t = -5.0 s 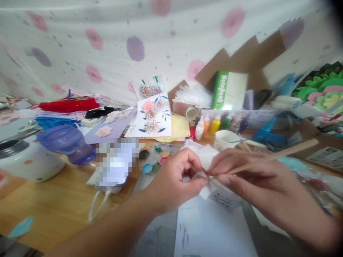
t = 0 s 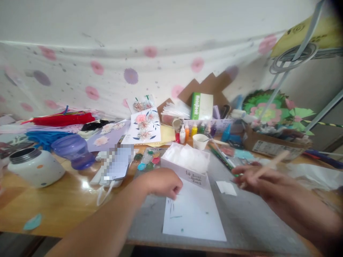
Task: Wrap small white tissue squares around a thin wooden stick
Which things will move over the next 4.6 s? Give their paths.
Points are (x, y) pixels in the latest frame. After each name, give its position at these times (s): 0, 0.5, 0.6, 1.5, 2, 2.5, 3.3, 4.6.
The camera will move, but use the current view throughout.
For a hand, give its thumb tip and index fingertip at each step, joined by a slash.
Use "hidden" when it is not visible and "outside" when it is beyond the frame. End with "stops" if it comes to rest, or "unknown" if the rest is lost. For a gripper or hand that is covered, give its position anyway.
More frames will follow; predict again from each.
thin wooden stick: (264, 170) (230, 144) (213, 144) (205, 134) (203, 139) (207, 140) stops
small white tissue square: hidden (178, 162) (174, 155) (173, 151) (173, 153) (177, 156) stops
left hand: (172, 198)/(171, 196) (180, 165)/(170, 164) (176, 156)/(167, 158) (177, 155)/(172, 148) (176, 152)/(175, 155) (180, 157)/(176, 160) stops
right hand: (248, 174)/(243, 176) (211, 151)/(213, 155) (199, 146)/(200, 152) (200, 133)/(194, 134) (190, 146)/(189, 145) (190, 148)/(186, 147) (190, 148)/(187, 148) (189, 149)/(184, 150)

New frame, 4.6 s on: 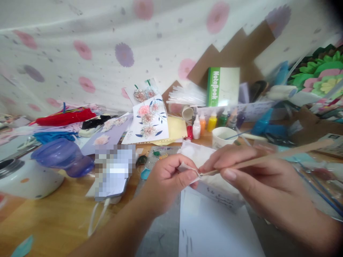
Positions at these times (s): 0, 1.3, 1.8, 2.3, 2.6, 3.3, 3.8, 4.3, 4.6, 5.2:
thin wooden stick: (267, 158) (264, 166) (251, 138) (232, 145) (264, 146) (260, 156) (267, 159) (266, 165) (265, 161) (260, 158)
small white tissue square: (190, 171) (196, 171) (188, 162) (183, 172) (189, 173) (192, 171) (190, 174) (194, 178) (193, 177) (191, 167)
left hand: (198, 173)/(196, 178) (194, 169)/(188, 181) (186, 166)/(181, 177) (181, 173)/(171, 184) (190, 172)/(183, 177) (194, 170)/(191, 171) (196, 170)/(197, 176) (199, 174)/(200, 177) (200, 175)/(197, 173) (189, 159)/(182, 159)
right hand: (221, 169)/(211, 173) (214, 171)/(206, 174) (218, 145)/(216, 152) (210, 153)/(213, 162) (216, 156)/(212, 159) (212, 164)/(204, 164) (216, 167)/(207, 169) (213, 171)/(208, 173) (212, 169)/(208, 171) (211, 166)/(202, 175)

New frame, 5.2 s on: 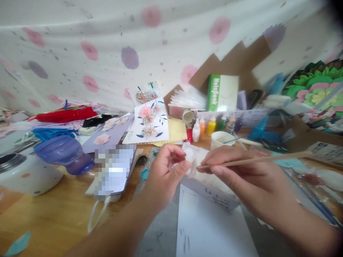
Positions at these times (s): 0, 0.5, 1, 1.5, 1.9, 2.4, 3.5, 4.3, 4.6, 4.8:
thin wooden stick: (255, 160) (256, 170) (229, 148) (250, 149) (251, 151) (252, 155) (263, 166) (262, 168) (259, 169) (252, 166)
small white tissue square: (191, 167) (194, 170) (184, 161) (190, 175) (193, 176) (189, 170) (193, 180) (194, 181) (193, 177) (192, 175)
left hand: (190, 160)/(183, 159) (193, 168)/(191, 180) (181, 158)/(180, 169) (194, 172)/(186, 176) (196, 172)/(189, 169) (196, 173)/(189, 159) (198, 169)/(195, 177) (197, 167)/(195, 176) (194, 165)/(194, 171) (193, 164)/(194, 170)
right hand: (211, 166)/(203, 174) (207, 171)/(199, 172) (208, 156)/(208, 162) (214, 158)/(212, 161) (219, 163)/(216, 162) (214, 166)/(209, 165) (214, 173)/(210, 172) (214, 174)/(210, 174) (209, 176)/(203, 177) (207, 174)/(203, 182)

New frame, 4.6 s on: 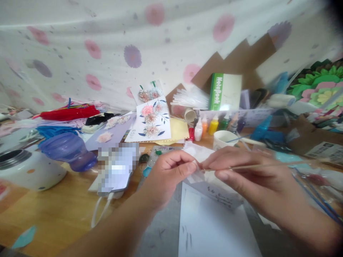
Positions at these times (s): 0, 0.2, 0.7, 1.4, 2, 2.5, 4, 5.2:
thin wooden stick: (265, 166) (257, 163) (251, 153) (232, 144) (284, 138) (274, 129) (246, 143) outside
white box of tissue with handwriting: (213, 183) (213, 183) (213, 183) (213, 183) (213, 183) (217, 183) (213, 189) (213, 172)
small white tissue square: (196, 175) (196, 172) (191, 154) (188, 157) hidden hidden hidden hidden
small white tissue square: hidden hidden hidden hidden hidden hidden (175, 204) (176, 213)
left hand: (198, 163)/(198, 169) (197, 162)/(197, 168) (187, 158)/(184, 151) (181, 154)/(182, 158) (189, 163)/(195, 166) (191, 162)/(195, 162) (185, 178)/(188, 186) (170, 207)/(175, 209)
right hand: (213, 173)/(208, 174) (211, 172)/(207, 179) (210, 165)/(207, 171) (211, 155)/(212, 160) (235, 155)/(237, 162) (245, 139)/(245, 144) (222, 147)/(218, 152) (313, 213)/(292, 206)

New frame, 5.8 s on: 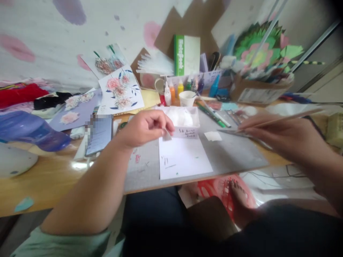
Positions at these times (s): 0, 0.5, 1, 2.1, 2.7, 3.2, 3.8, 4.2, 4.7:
thin wooden stick: (271, 122) (231, 109) (193, 92) (192, 106) (196, 105) (201, 107) (196, 108) (203, 93) (194, 100)
small white tissue square: (167, 135) (159, 118) (157, 114) (157, 113) (159, 114) (162, 116) (162, 115) (155, 118) (161, 114)
left hand: (167, 135)/(162, 134) (164, 117)/(161, 114) (161, 110)/(161, 116) (159, 107)/(162, 116) (160, 107)/(162, 118) (160, 109)/(161, 117) (161, 115)/(159, 120) (154, 117)/(154, 119) (167, 114)/(163, 110)
right hand: (245, 128)/(240, 132) (210, 115)/(207, 122) (177, 104)/(172, 101) (174, 117)/(166, 103) (176, 114)/(166, 103) (176, 115)/(168, 108) (173, 113)/(166, 111) (184, 100)/(180, 102) (175, 110)/(170, 111)

